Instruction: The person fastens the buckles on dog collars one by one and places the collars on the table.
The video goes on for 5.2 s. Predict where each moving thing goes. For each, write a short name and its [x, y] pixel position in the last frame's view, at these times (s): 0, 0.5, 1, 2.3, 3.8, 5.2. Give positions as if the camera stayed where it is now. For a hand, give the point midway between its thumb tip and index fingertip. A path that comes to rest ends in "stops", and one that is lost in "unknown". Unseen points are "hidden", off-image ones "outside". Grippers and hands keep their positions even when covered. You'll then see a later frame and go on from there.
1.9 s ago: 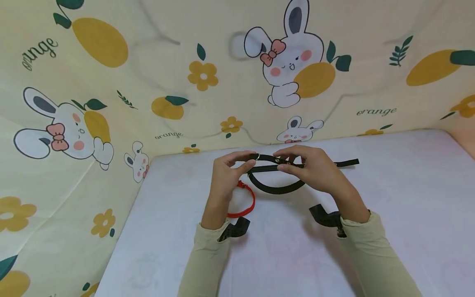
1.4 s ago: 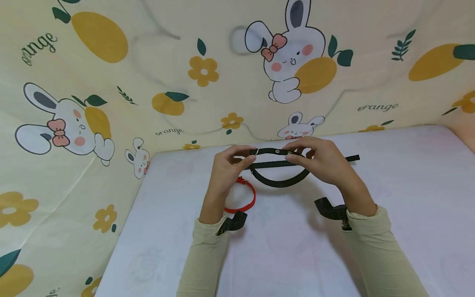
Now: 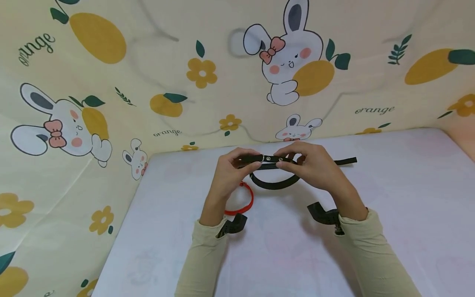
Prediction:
left hand: [264, 159] [266, 161] [263, 158] [263, 151] [258, 149] [263, 152]
right hand: [280, 161] [277, 159] [278, 158] [274, 153] [273, 155] [278, 155]

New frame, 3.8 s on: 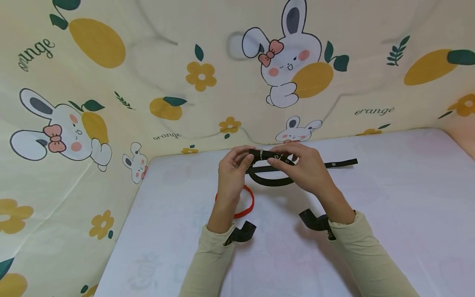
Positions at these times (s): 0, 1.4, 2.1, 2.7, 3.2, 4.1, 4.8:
left hand: [258, 151] [263, 154] [267, 161] [260, 157] [261, 157] [267, 155] [268, 154]
right hand: [273, 157] [278, 158] [280, 161] [283, 160] [283, 160] [284, 151] [282, 152]

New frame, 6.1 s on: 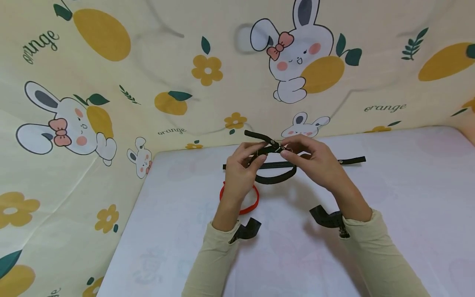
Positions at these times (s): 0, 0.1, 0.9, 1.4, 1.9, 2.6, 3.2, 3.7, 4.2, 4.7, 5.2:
left hand: [271, 150] [269, 149] [266, 152] [273, 158] [277, 158] [278, 157] [264, 149] [263, 149] [265, 150] [261, 149] [267, 159]
right hand: [286, 148] [287, 149] [296, 146] [288, 149] [285, 153] [280, 158] [293, 151] [300, 147] [302, 148] [299, 158] [301, 155]

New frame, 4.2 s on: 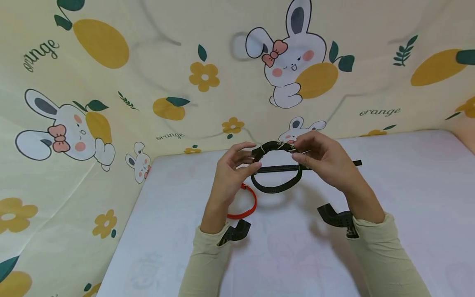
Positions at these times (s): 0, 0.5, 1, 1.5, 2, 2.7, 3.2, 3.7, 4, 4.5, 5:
black dog collar: [276, 190] [274, 190] [276, 190] [274, 194] [276, 199] [282, 207] [281, 211] stops
left hand: [261, 154] [257, 153] [263, 163] [261, 172] [263, 177] [273, 187] [274, 191] [235, 169] [220, 165] [227, 171] [229, 174]
right hand: [297, 152] [294, 162] [297, 159] [294, 166] [294, 174] [298, 186] [298, 191] [330, 161] [362, 152] [358, 161] [346, 166]

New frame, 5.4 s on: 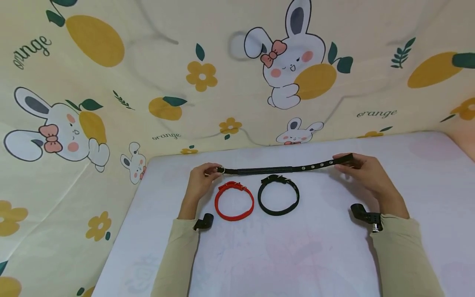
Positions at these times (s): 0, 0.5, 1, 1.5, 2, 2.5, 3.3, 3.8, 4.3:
black dog collar with silver eyelets: [284, 170] [281, 165] [276, 172] [279, 181] [282, 182] [291, 181] stops
left hand: [225, 170] [218, 157] [218, 152] [242, 149] [260, 153] [270, 157] [266, 158] [270, 159] [275, 161]
right hand: [339, 163] [340, 156] [331, 150] [313, 148] [290, 162] [290, 161] [290, 158] [292, 154] [285, 160]

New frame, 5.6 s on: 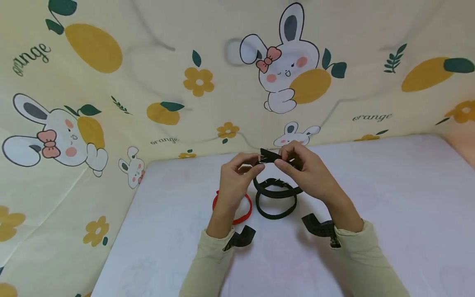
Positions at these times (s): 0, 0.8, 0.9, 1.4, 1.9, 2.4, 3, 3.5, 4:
left hand: [267, 161] [263, 157] [265, 158] [266, 159] [261, 157] [260, 155] [261, 157] [259, 156] [254, 154]
right hand: [283, 161] [274, 160] [274, 161] [271, 164] [275, 166] stops

